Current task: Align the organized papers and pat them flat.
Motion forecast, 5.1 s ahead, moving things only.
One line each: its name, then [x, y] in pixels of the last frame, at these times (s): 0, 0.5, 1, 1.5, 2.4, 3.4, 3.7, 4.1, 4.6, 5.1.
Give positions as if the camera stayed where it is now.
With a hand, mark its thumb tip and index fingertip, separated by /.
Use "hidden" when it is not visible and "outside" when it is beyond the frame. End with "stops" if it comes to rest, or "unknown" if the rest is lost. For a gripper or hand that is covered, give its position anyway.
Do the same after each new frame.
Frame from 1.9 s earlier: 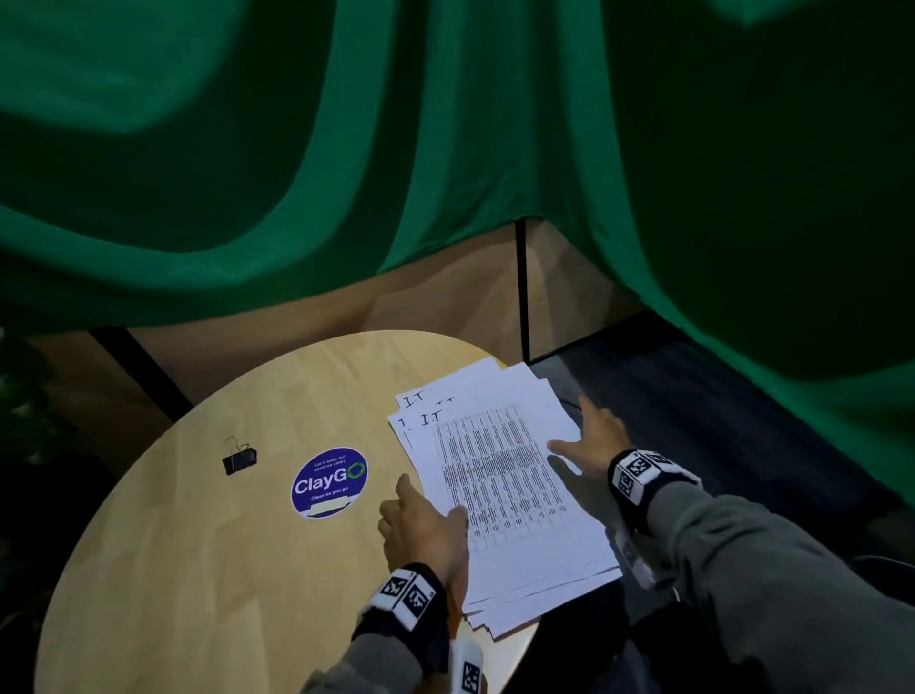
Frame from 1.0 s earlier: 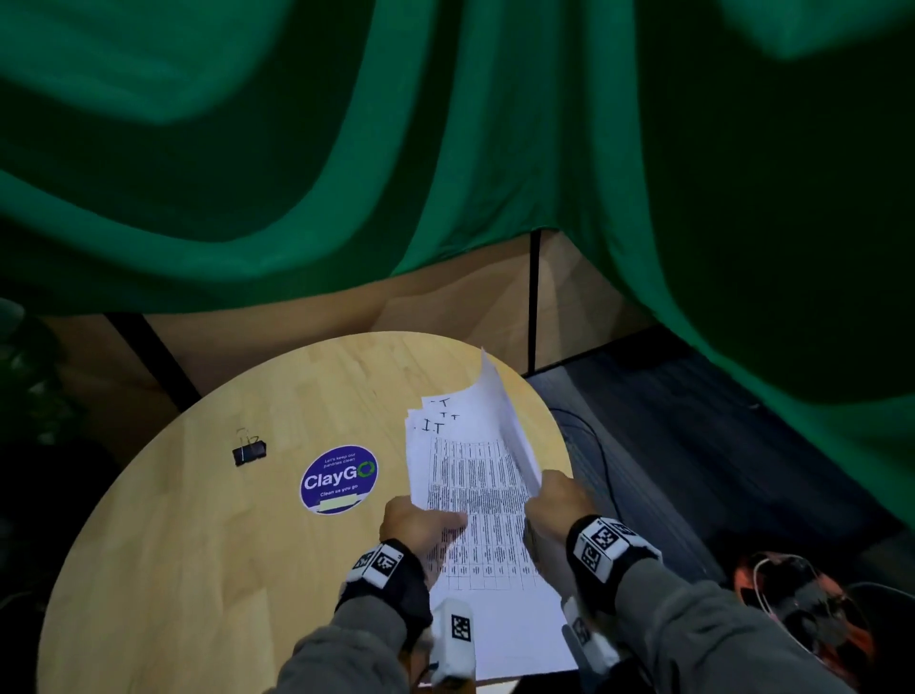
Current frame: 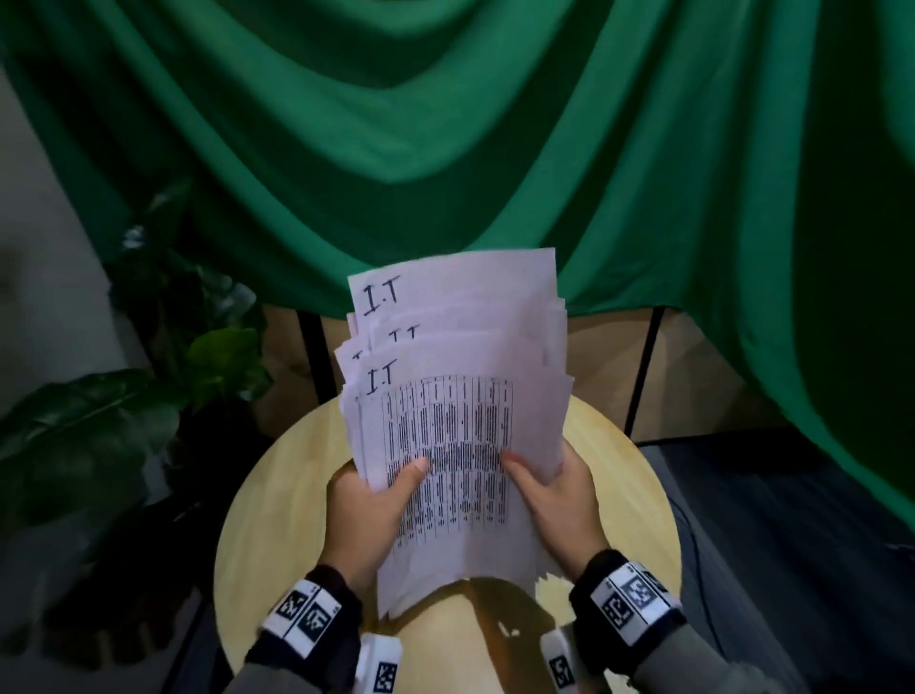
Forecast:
stack of printed white papers: [457, 436] [458, 456] [454, 478] [450, 487] [434, 469] [440, 523] [445, 510] [438, 526] stops
left hand: [423, 466]/[417, 458] [410, 456]/[406, 450] [404, 462]/[407, 458] [404, 464]/[403, 455] [383, 452]/[383, 445] [374, 535]/[366, 513] [379, 528]/[374, 509] [366, 526]/[290, 458] [359, 525]/[357, 468] [387, 540]/[380, 527]
right hand: [506, 455]/[513, 434] [504, 442]/[521, 420] [499, 453]/[516, 429] [496, 455]/[518, 426] [511, 492]/[563, 450] [511, 527]/[531, 502] [511, 518]/[526, 497] [512, 521]/[559, 458] [520, 517]/[521, 490] [499, 530]/[512, 510]

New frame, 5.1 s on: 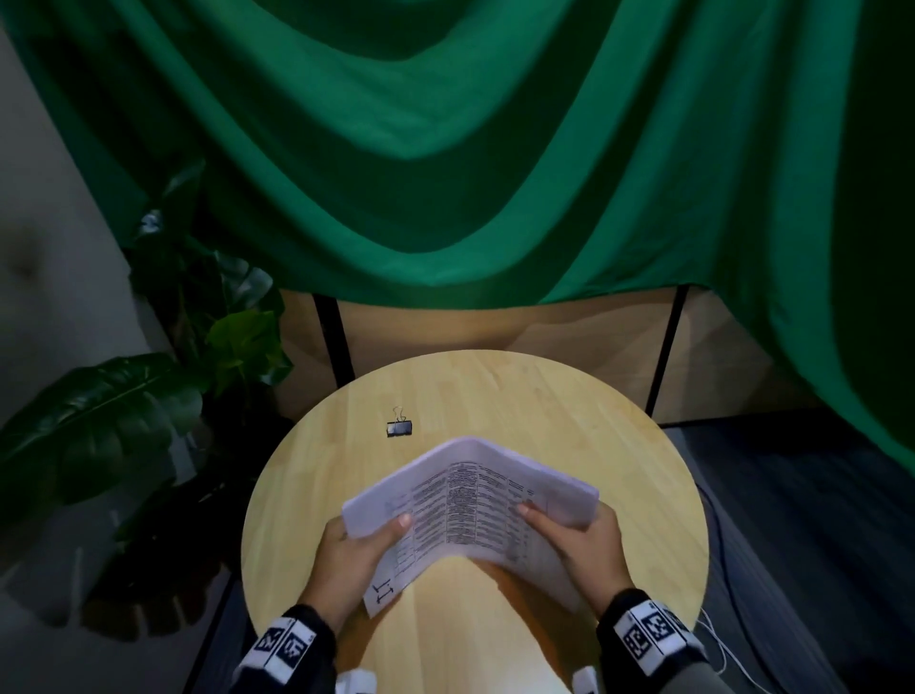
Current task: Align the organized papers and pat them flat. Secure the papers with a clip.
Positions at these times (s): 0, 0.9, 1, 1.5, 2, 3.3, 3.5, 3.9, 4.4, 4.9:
stack of printed white papers: [463, 504] [461, 513] [468, 505] [435, 478] [461, 463] [454, 499] [457, 502] [463, 534] [475, 585] [474, 563]
left hand: [410, 520]/[402, 507] [377, 523]/[374, 513] [363, 510]/[338, 491] [372, 463]/[377, 432] [419, 435]/[426, 427] [402, 442]/[400, 369] [403, 437]/[405, 371] [406, 414]/[406, 388] [430, 459]/[420, 468] [443, 460]/[438, 472]
right hand: [523, 511]/[536, 491] [534, 508]/[537, 482] [541, 494]/[546, 468] [536, 503]/[540, 476] [510, 433]/[514, 409] [506, 448]/[507, 409] [515, 450]/[512, 410] [540, 434]/[541, 392] [536, 483]/[528, 421] [521, 463]/[518, 468]

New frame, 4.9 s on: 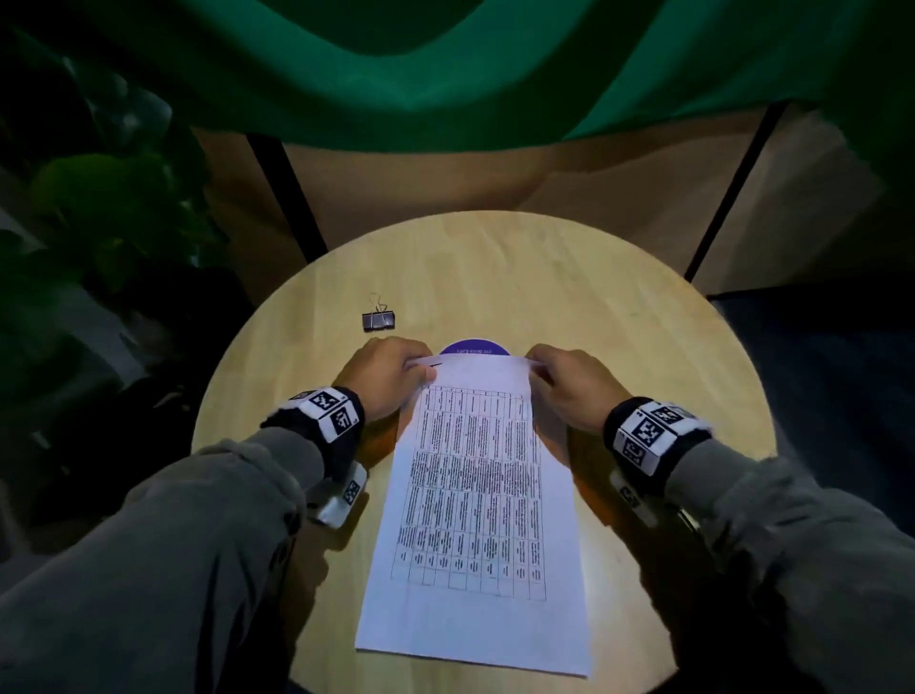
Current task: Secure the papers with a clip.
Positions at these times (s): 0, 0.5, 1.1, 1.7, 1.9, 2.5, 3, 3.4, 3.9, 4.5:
stack of printed white papers: [472, 494] [467, 488] [471, 486] [470, 487] [469, 489] [472, 482] [473, 480] [473, 475] [473, 457] [459, 438]
black binder clip: [377, 319] [386, 319] [451, 374] [463, 442] [464, 441] [462, 335] [463, 346] [468, 347] [467, 326] [445, 331]
left hand: [430, 369]/[425, 384] [375, 291]/[365, 284] [433, 363]/[432, 369] [471, 467]/[466, 410] [476, 453]/[465, 417] [451, 321]/[454, 305] [463, 327]/[468, 317] [468, 340]/[475, 311] [413, 409]/[419, 400] [402, 390]/[389, 383]
right hand: [535, 371]/[530, 376] [533, 372]/[527, 379] [536, 369]/[529, 375] [539, 363]/[532, 375] [537, 364]/[531, 376] [529, 361]/[523, 368] [526, 359]/[512, 363] [531, 359]/[513, 359] [528, 326]/[516, 323] [522, 396]/[518, 379]

